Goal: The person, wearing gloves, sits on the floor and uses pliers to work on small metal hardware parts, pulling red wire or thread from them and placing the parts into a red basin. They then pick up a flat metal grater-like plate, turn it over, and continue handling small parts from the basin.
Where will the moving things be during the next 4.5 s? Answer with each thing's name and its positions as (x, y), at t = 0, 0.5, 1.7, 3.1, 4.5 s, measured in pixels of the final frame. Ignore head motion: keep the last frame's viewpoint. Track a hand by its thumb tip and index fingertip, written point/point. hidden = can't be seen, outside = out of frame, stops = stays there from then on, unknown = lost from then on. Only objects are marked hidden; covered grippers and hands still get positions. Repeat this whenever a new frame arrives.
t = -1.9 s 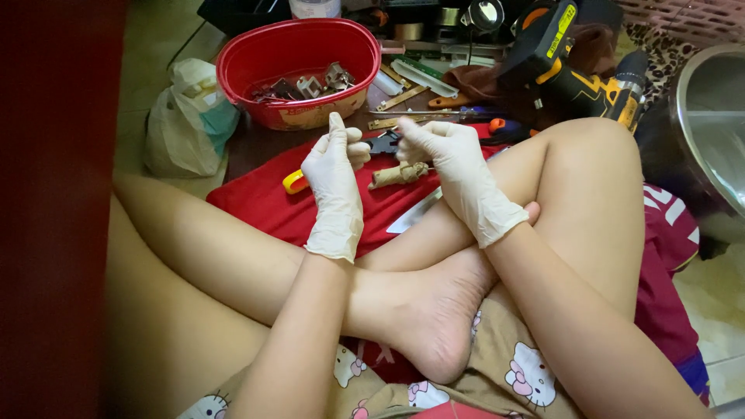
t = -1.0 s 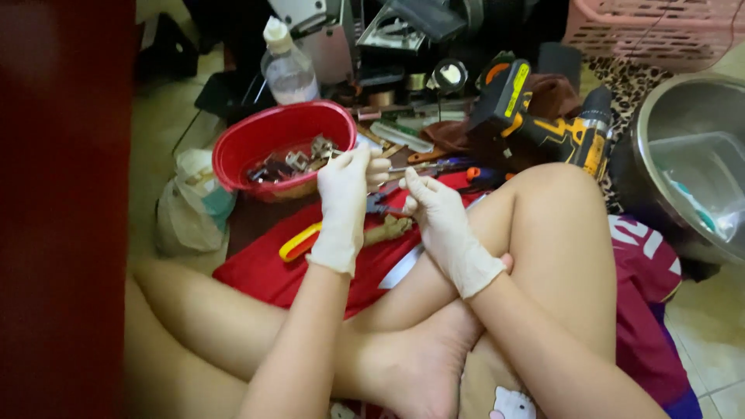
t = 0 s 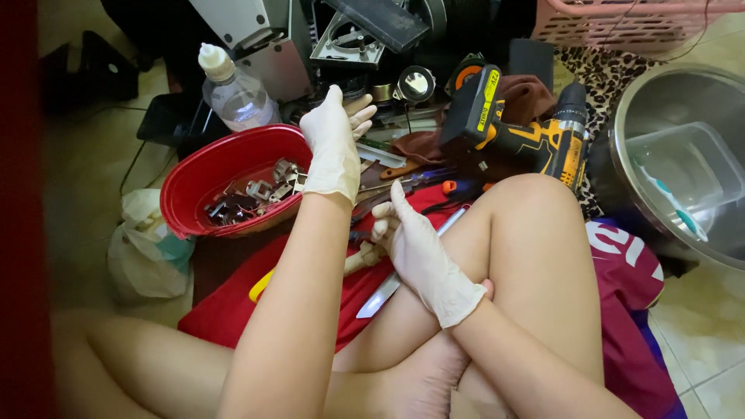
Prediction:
translucent gray rectangular plate: (380, 19) (380, 19) (380, 19) (380, 19) (412, 32)
left hand: (330, 90)/(341, 100) (361, 142)/(372, 151) (440, 128)/(438, 136) (419, 41)/(403, 72) (393, 102)/(404, 104)
right hand: (397, 181)/(372, 210) (387, 206)/(386, 192) (528, 150)/(491, 146) (528, 146)/(491, 144) (532, 140)/(490, 137)

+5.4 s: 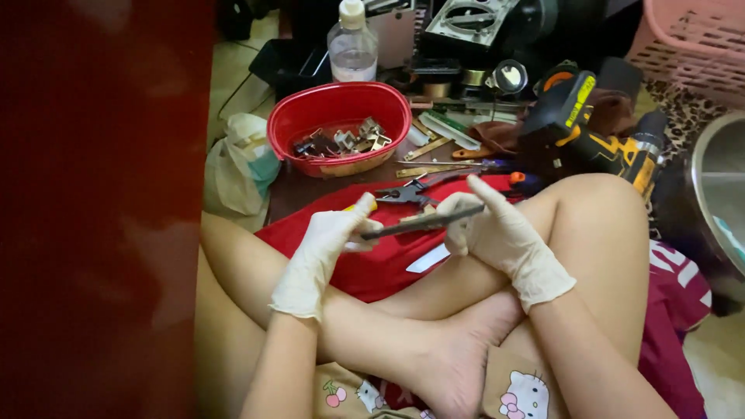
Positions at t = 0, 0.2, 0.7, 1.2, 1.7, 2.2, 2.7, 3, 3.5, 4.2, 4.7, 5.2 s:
translucent gray rectangular plate: (421, 221) (423, 230) (392, 214) (386, 214) (385, 214) (389, 213) (389, 213) (387, 212) (387, 212) (392, 218) stops
beige sandpaper scrap: hidden hidden hidden hidden hidden hidden hidden hidden (377, 101) (434, 127) (416, 150) (388, 186)
left hand: (370, 196)/(376, 223) (385, 217)/(378, 215) (362, 206)/(353, 198) (355, 212)/(354, 200) (352, 212)/(354, 200) (356, 212)/(357, 200) (356, 212)/(356, 200) (355, 212)/(356, 199) (353, 212)/(354, 199) (360, 214)/(357, 202) stops
right hand: (481, 171)/(441, 205) (467, 176)/(425, 195) (451, 156)/(443, 148) (373, 134)/(338, 108) (383, 109)/(370, 98) (374, 150)/(364, 141) (361, 135)/(355, 137) (362, 146)/(357, 142) (385, 93)/(384, 90) (437, 123)/(452, 117) (420, 140)/(430, 135) (393, 180)/(398, 169)

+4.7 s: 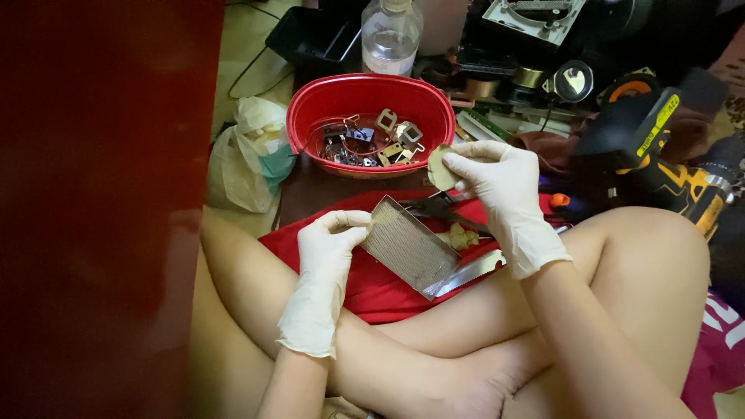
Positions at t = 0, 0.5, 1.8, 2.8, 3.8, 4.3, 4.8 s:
beige sandpaper scrap: (441, 168) (406, 205) hidden hidden hidden hidden hidden
right hand: (447, 157)/(458, 151) (413, 201)/(419, 187) (390, 127)/(392, 113) (381, 127)/(354, 102) (392, 166)/(380, 149) (394, 175)/(384, 156) (386, 155)/(385, 133)

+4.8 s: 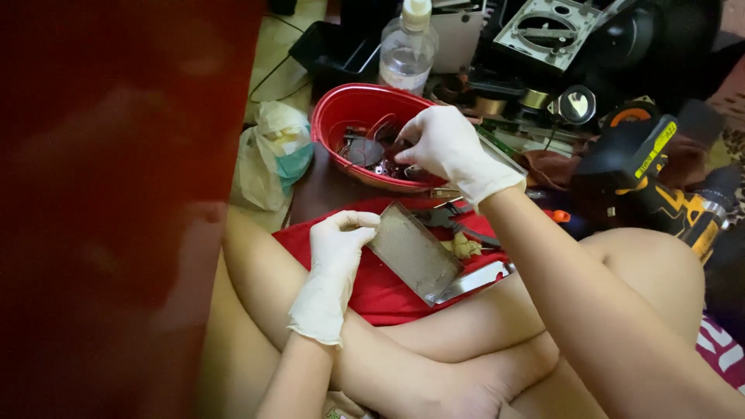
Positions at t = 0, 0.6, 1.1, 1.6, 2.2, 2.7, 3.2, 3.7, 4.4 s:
translucent gray rectangular plate: (413, 253) (415, 262) (417, 240) (424, 227) (421, 247) (421, 249) (423, 253) (419, 258) (408, 279)
left hand: (375, 234)/(379, 220) (378, 243)/(381, 226) (370, 231)/(365, 213) (371, 213)/(362, 202) (379, 222)/(370, 213) (378, 230)/(372, 218) (379, 229)/(377, 215) (370, 229)/(374, 222) (394, 152)/(381, 123)
right hand: (398, 162)/(399, 142) (460, 110)/(459, 111) (560, 206)/(561, 213) (536, 212)/(534, 231) (536, 218)/(533, 233) (536, 218)/(533, 233) (535, 219)/(532, 234) (535, 221)/(531, 236) (499, 207)/(492, 219)

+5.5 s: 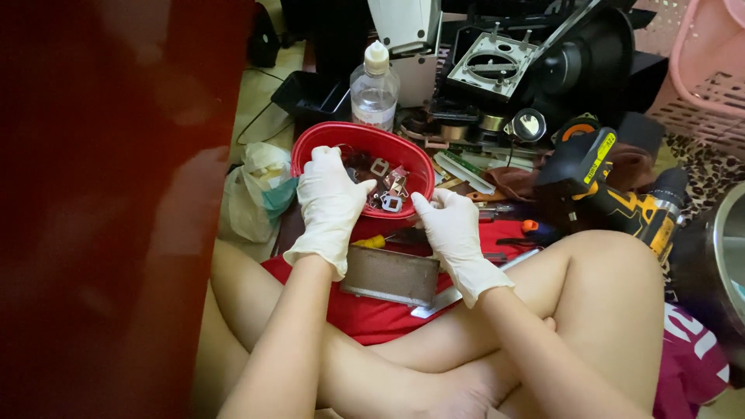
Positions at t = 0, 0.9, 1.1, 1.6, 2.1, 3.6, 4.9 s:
left hand: (372, 185)/(339, 158) (338, 171)/(338, 172) (333, 166)/(338, 170) (310, 182)/(290, 163) (302, 191)/(275, 178) (299, 190)/(276, 174) (303, 191)/(283, 172)
right hand: (411, 198)/(418, 198) (414, 205)/(421, 200) (414, 203)/(421, 198) (413, 204)/(419, 196) (411, 199)/(420, 190) (336, 217)/(326, 205) (385, 165)/(387, 161)

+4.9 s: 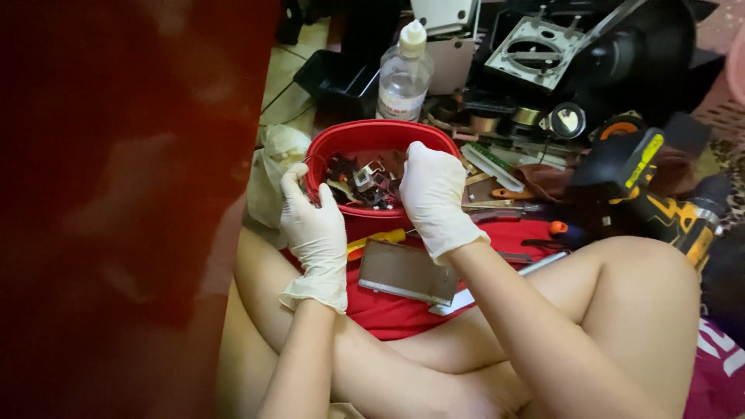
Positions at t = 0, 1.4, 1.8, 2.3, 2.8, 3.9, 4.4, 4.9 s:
translucent gray rectangular plate: (405, 272) (422, 305) (413, 297) (417, 294) (415, 284) (406, 282) (418, 295) (420, 277)
red oval plastic basin: (382, 168) (373, 187) stops
beige sandpaper scrap: hidden (442, 257) (447, 249) (438, 241) (422, 257) (417, 264) (422, 263) (422, 260)
left hand: (324, 185)/(304, 166) (388, 245)/(349, 230) (399, 249)/(351, 229) (398, 251)/(373, 236) (382, 231)/(372, 226) (380, 228)/(372, 222) (402, 236)/(403, 233) (394, 227)/(397, 225)
right hand: (408, 160)/(410, 156) (427, 266)/(443, 249) (426, 258)/(441, 244) (428, 251)/(441, 235) (409, 270)/(423, 257) (418, 264)/(418, 245) (427, 254)/(444, 242) (425, 251)/(443, 240)

